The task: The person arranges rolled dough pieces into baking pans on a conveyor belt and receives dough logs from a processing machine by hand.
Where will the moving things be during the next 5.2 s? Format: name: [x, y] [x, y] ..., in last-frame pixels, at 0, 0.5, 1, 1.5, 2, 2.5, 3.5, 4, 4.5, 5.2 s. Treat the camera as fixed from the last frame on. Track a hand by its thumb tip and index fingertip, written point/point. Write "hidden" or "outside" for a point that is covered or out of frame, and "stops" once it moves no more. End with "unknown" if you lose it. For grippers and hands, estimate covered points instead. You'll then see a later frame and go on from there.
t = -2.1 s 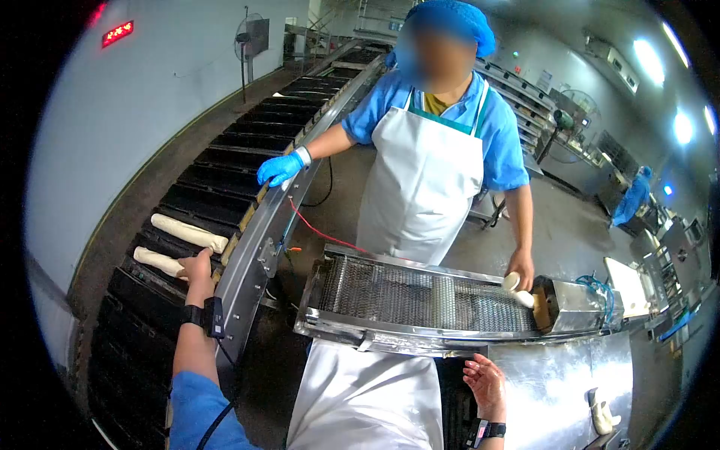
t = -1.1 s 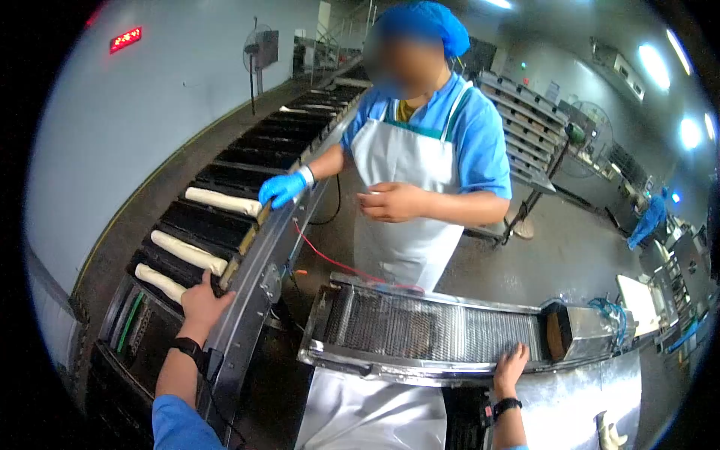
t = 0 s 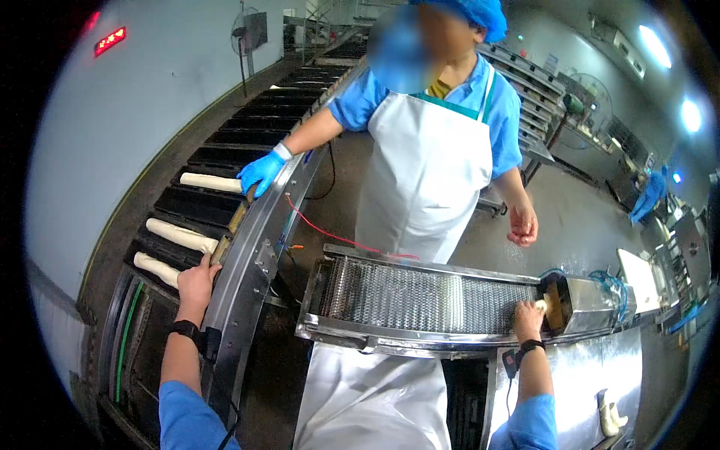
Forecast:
rolled dough log: [182, 236] [182, 236] [182, 236] [182, 236] [169, 268] [160, 289] [129, 417] stops
rolled dough log: [539, 306] [490, 285] [178, 236] [178, 236] [178, 236] [178, 236] [162, 264] [159, 289] [147, 322] [147, 322]
rolled dough log: [213, 182] [213, 182] [213, 182] [213, 182] [213, 182] [213, 182] [213, 182] [213, 182] [159, 291] [157, 408]
black multi-slot baking pan: [198, 208] [173, 219] [166, 221] [186, 221] [148, 287] stops
left hand: [217, 268]/[206, 256] [219, 265]/[206, 262] [217, 263]/[206, 261] [212, 271]/[203, 265] [188, 273]/[174, 261] [199, 270]/[180, 269] [200, 249]/[172, 248] [176, 290]/[160, 291] [182, 283]/[169, 287] [258, 261]/[243, 224]
right hand: [518, 317]/[520, 307] [511, 241]/[512, 234] [380, 243]/[375, 194] [550, 362]/[546, 344] [554, 372]/[554, 357] [547, 377]/[545, 364] [539, 383]/[538, 373] [516, 377]/[514, 366] [523, 384]/[521, 374] [529, 337]/[521, 333]

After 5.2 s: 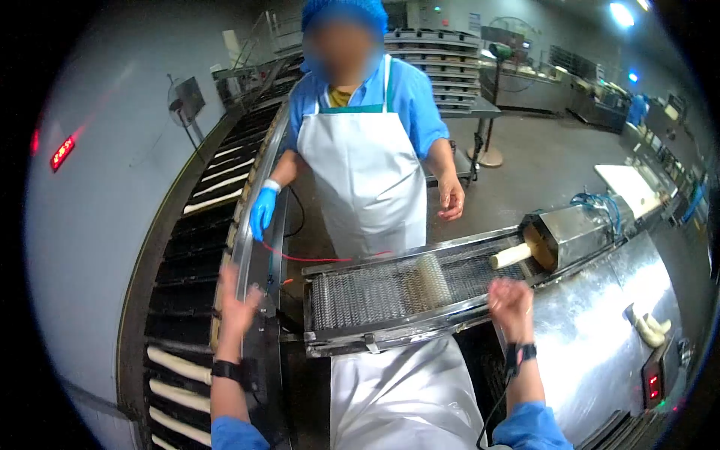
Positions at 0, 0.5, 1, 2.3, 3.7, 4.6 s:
rolled dough log: [512, 255] [512, 255] [468, 250] [594, 307] [530, 311] [192, 268]
left hand: [252, 292]/[231, 266] [256, 338]/[258, 318] [252, 331]/[248, 314] [235, 319]/[234, 305] [269, 313]/[267, 301] [269, 309]/[267, 298]
right hand: [517, 281]/[508, 280] [489, 285]/[492, 277] [449, 275]/[446, 260] [565, 333]/[583, 310] [541, 307]/[536, 312] [347, 271]/[329, 259]

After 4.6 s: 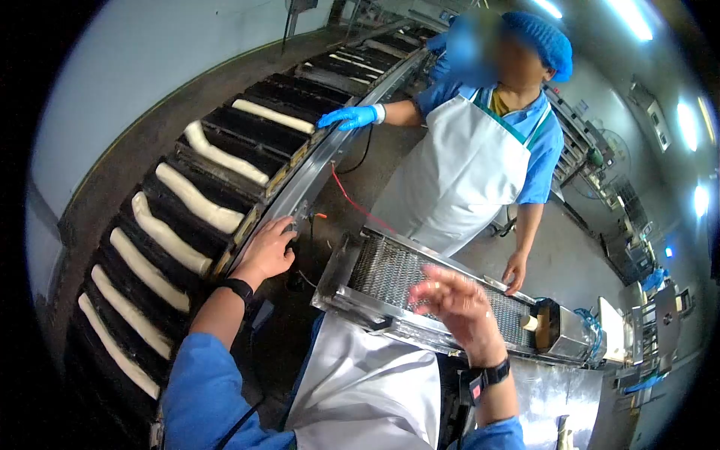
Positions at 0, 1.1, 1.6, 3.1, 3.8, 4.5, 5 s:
rolled dough log: [223, 157] [162, 223] [161, 232] [178, 206] [174, 205] [183, 211] [185, 231]
rolled dough log: hidden hidden hidden [515, 331] [300, 147] [206, 178] [204, 184]
black multi-slot baking pan: [268, 119] [268, 119] [268, 119] [232, 149] [227, 150] [234, 150] [232, 156]
left hand: [288, 251]/[292, 236] [208, 202]/[170, 199] [195, 218]/[177, 220] [240, 209]/[211, 211] [248, 206]/[195, 201] [248, 204]/[203, 194] [243, 211]/[233, 191]
right hand: [449, 302]/[426, 270] [498, 375]/[489, 364] [491, 371]/[484, 360] [516, 336]/[518, 327] [439, 223]/[421, 152] [518, 371]/[515, 358] [497, 372]/[493, 360]

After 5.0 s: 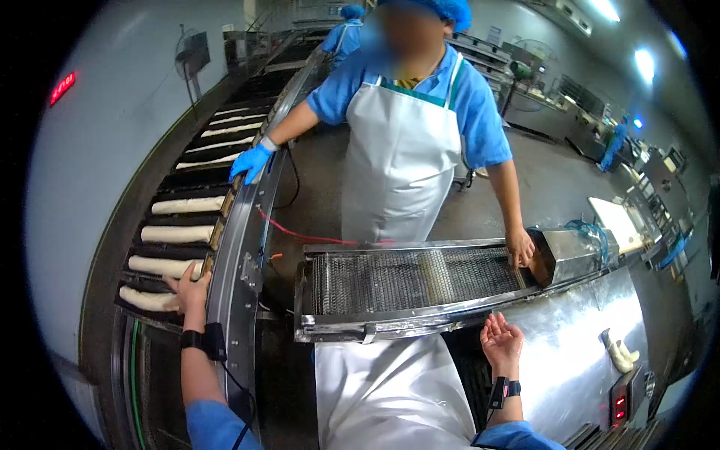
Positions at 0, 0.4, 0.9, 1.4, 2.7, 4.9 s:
rolled dough log: [164, 268] [173, 279] [166, 306] [162, 344] hidden hidden
black multi-slot baking pan: [178, 234] [184, 244] [176, 269] [168, 304] hidden hidden
left hand: [206, 278]/[191, 264] [219, 282]/[214, 275] [213, 311]/[208, 307] [251, 312]/[250, 292] [244, 307]/[241, 287] [233, 268]/[217, 258]
right hand: [508, 323]/[499, 313] [509, 329]/[502, 319] [510, 325]/[503, 316] [525, 322]/[518, 313] unknown

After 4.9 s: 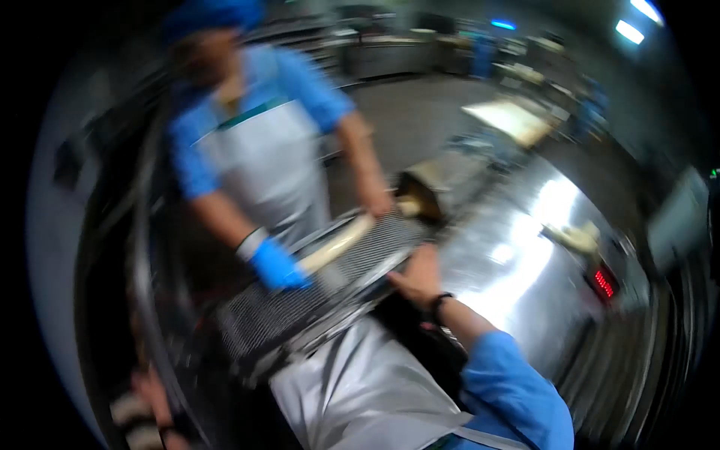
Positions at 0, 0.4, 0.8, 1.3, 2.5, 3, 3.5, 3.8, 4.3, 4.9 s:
rolled dough log: [408, 207] [408, 207] [408, 207] [365, 231] [157, 291] [128, 408] stops
black multi-slot baking pan: hidden hidden [107, 348] [85, 348] hidden [75, 367] [86, 370] [88, 384] [86, 372] [90, 357]

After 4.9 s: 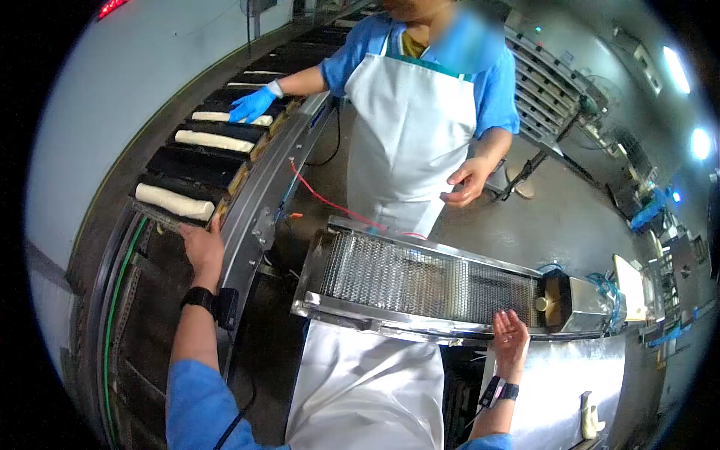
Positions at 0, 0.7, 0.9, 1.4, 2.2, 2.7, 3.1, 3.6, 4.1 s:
rolled dough log: [174, 202] [174, 202] [174, 202] [174, 202] [174, 202] [165, 222] [161, 234] [151, 260] [133, 307]
rolled dough log: [542, 304] [537, 300] [527, 305] [506, 279] [137, 222] stops
black multi-slot baking pan: [214, 142] [229, 140] [221, 141] [182, 148] [174, 157] [159, 191] [161, 213] stops
left hand: [216, 214]/[180, 222] [217, 213]/[179, 222] [218, 213]/[180, 222] [217, 215]/[179, 223] [221, 218]/[182, 224] [184, 211]/[156, 214] [177, 242]/[147, 229] [168, 260]/[149, 264] [161, 301]/[139, 286]
right hand: [520, 319]/[510, 310] [515, 308]/[522, 286] [522, 313]/[524, 301] [518, 258]/[516, 251] [530, 272]/[507, 240] [587, 344]/[574, 327] [573, 341]/[561, 325] [534, 310]/[524, 296] [488, 300]/[492, 280]

